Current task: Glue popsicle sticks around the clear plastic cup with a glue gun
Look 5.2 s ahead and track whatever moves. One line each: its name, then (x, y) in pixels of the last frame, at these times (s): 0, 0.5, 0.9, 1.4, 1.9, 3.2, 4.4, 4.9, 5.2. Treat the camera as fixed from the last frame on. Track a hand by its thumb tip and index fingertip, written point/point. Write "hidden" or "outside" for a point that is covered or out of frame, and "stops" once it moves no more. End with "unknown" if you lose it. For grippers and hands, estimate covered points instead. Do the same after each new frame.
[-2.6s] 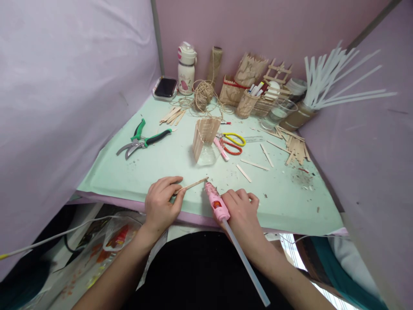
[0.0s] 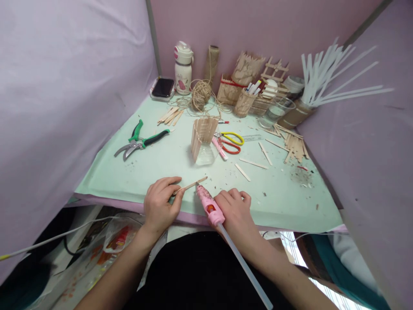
pink hot glue gun: (211, 208) (211, 208) (212, 206) (217, 200) (216, 203) (267, 191) stops
wooden popsicle stick: (191, 185) (191, 185) (191, 185) (191, 185) (191, 185) (215, 185) stops
left hand: (182, 189)/(182, 191) (182, 189)/(182, 191) (182, 189)/(182, 191) (182, 188)/(182, 191) (182, 188)/(182, 191) (198, 189)/(200, 193) stops
right hand: (214, 209)/(216, 211) (214, 209)/(216, 210) (213, 208)/(217, 211) (216, 203)/(221, 208) (215, 205)/(219, 210) (233, 182)/(233, 181) (235, 183)/(232, 187) stops

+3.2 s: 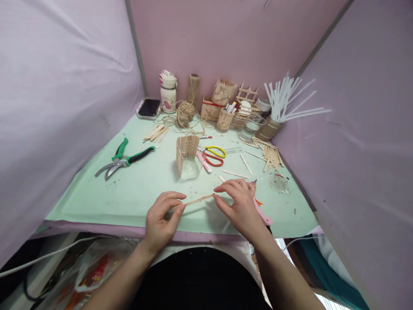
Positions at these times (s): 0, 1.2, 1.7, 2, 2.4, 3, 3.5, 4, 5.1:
left hand: (181, 206)/(184, 209) (180, 204)/(182, 207) (179, 205)/(183, 208) (181, 205)/(184, 209) (179, 204)/(181, 207) (179, 202)/(181, 208) (180, 202)/(181, 207) (180, 201)/(181, 206) (186, 201)/(192, 207)
right hand: (215, 195)/(214, 194) (217, 196)/(214, 200) (215, 196)/(215, 199) (217, 195)/(215, 199) (257, 183)/(253, 191) (278, 183)/(275, 183) (310, 192)/(310, 210) (290, 212)/(280, 205) (242, 200)/(238, 205)

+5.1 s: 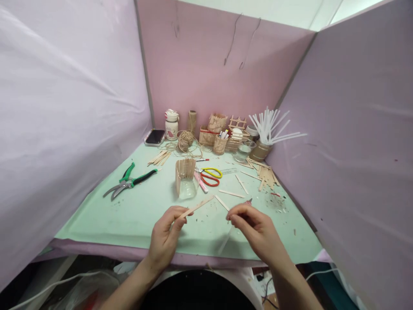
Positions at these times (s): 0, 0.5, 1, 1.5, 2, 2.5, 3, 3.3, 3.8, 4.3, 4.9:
pink hot glue gun: (247, 220) (247, 220) (247, 220) (247, 220) (247, 220) (247, 220) (247, 220) (244, 219) (268, 200) (232, 218) (221, 228)
wooden popsicle stick: (196, 208) (206, 216) (198, 208) (186, 200) (184, 202) (170, 205) (170, 208) (170, 208) (174, 209) (182, 213) (181, 221)
left hand: (183, 215)/(188, 222) (191, 225)/(197, 227) (182, 208)/(181, 205) (174, 201)/(173, 201) (172, 203)/(171, 203) (160, 207)/(158, 205) (160, 209)/(159, 204) (159, 208)/(158, 205) (163, 212)/(162, 209) (172, 224)/(176, 221) (173, 229)/(181, 224)
right hand: (231, 214)/(229, 219) (200, 224)/(204, 202) (198, 216)/(206, 199) (218, 214)/(218, 215) (252, 205)/(247, 200) (279, 225)/(291, 247) (259, 229)/(264, 228) (241, 225)/(250, 221) (272, 208)/(263, 203) (228, 223)/(222, 230) (220, 234)/(213, 242)

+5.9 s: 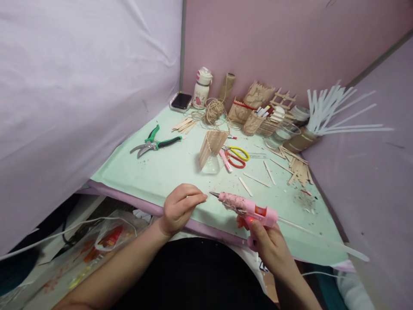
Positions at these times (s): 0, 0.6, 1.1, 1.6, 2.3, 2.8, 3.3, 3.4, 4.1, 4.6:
pink hot glue gun: (252, 210) (253, 210) (254, 210) (257, 208) (257, 205) (263, 202) (261, 201) (262, 201) (260, 198) (236, 202)
wooden popsicle stick: (208, 195) (208, 195) (209, 195) (210, 194) (211, 193) (215, 191) (215, 192) (215, 192) (213, 190) (197, 180)
left hand: (198, 200)/(210, 198) (198, 201)/(210, 197) (199, 200)/(211, 197) (198, 200)/(210, 198) (198, 201)/(209, 198) (197, 200)/(210, 197) (199, 202)/(211, 199) (198, 201)/(211, 199) (198, 198)/(206, 196) (195, 180)/(194, 177)
right hand: (249, 215)/(237, 226) (249, 215)/(239, 226) (249, 214)/(239, 225) (253, 210)/(243, 224) (253, 207)/(244, 222) (260, 202)/(248, 217) (260, 201)/(247, 215) (259, 201)/(248, 216) (258, 200)/(248, 215) (232, 210)/(222, 197)

